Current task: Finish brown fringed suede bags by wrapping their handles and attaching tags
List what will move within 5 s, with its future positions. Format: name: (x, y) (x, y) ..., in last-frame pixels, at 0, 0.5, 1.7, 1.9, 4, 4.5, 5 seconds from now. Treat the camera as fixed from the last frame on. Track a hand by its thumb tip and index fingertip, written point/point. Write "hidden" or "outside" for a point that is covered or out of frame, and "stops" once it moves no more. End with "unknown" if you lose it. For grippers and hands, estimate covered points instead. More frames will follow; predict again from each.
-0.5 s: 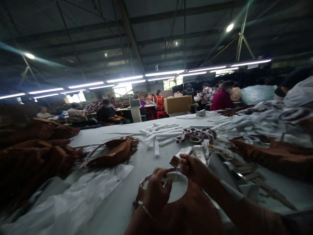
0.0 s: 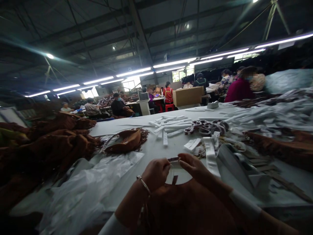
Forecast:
brown fringed suede bag: (183, 208) (174, 207) (171, 195) (170, 195) (167, 203) (167, 203) (166, 200)
small brown hang tag: (175, 180) hidden hidden hidden hidden hidden (154, 170)
left hand: (169, 166)/(171, 171) (161, 165)/(163, 165) (152, 167)/(151, 169) (147, 165)/(148, 166) (152, 175)/(150, 179) (148, 172)/(146, 175) (148, 174)/(149, 176)
right hand: (178, 162)/(177, 158) (160, 169)/(157, 165) (153, 167)/(152, 171) (156, 168)/(156, 170) (150, 177)/(151, 178) (149, 175)/(150, 178) (151, 165)/(150, 168)

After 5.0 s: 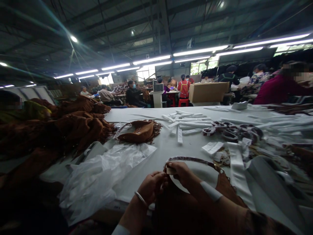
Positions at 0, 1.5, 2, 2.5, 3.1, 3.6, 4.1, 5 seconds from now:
brown fringed suede bag: (186, 209) (190, 200) (193, 197) (207, 196) (218, 196) (225, 178) (218, 173) (221, 215)
small brown hang tag: (171, 170) hidden (162, 160) hidden hidden hidden hidden hidden
white handle wrap: hidden hidden hidden hidden (190, 153) (188, 155) (198, 158) (211, 152)
coiled wrapped shoulder strap: (208, 131) (208, 131) (208, 131) (208, 131) (208, 131) (208, 131) (204, 133) (192, 160)
left hand: (165, 174)/(165, 175) (161, 158)/(160, 151) unknown
right hand: (169, 164)/(166, 167) (191, 190)/(188, 188) (194, 159)/(192, 158) (194, 157)/(191, 157) (201, 152)/(200, 153) (192, 154)/(193, 155) (203, 135)/(205, 133) (202, 163)/(196, 164)

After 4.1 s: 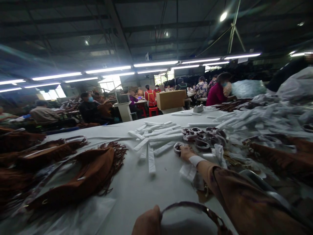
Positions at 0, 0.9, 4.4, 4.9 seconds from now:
white handle wrap: (182, 204) outside hidden hidden
coiled wrapped shoulder strap: (179, 149) outside hidden hidden
left hand: (156, 219)/(160, 221) outside unknown
right hand: (179, 155)/(180, 150) outside outside unknown

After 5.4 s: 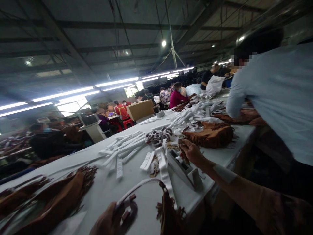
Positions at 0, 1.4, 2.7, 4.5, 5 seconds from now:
brown fringed suede bag: (167, 219) outside outside hidden hidden
white handle wrap: (136, 187) (131, 196) hidden hidden hidden
coiled wrapped shoulder strap: (127, 212) (116, 225) outside hidden hidden
left hand: (128, 206)/(124, 212) (102, 214)/(112, 214) (113, 232)/outside unknown
right hand: (181, 145)/(178, 146) outside/(113, 233) (117, 219)/(115, 214) unknown

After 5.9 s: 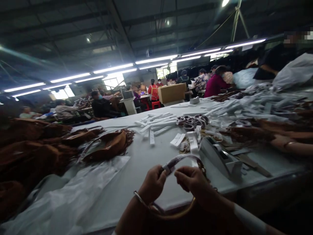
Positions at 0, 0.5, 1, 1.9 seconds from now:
left hand: (168, 170)/(166, 177) (164, 175)/(166, 179) (163, 177)/(168, 177) (165, 170)/(165, 176)
right hand: (175, 172)/(177, 179) (165, 170)/(170, 178) (166, 167)/(173, 177) (164, 168)/(166, 178)

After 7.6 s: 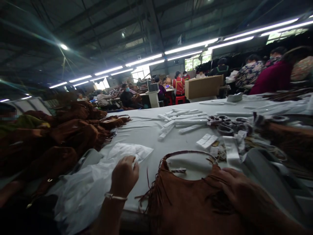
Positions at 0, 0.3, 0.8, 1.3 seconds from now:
brown fringed suede bag: (186, 202) (180, 196) (179, 197) (183, 194)
left hand: (137, 163)/(138, 160) (163, 160)/(164, 162) (165, 179)/(168, 166) (158, 162)/(154, 161)
right hand: (220, 184)/(216, 179) (179, 172)/(171, 166) (173, 172)/(171, 174) (173, 171)/(172, 174)

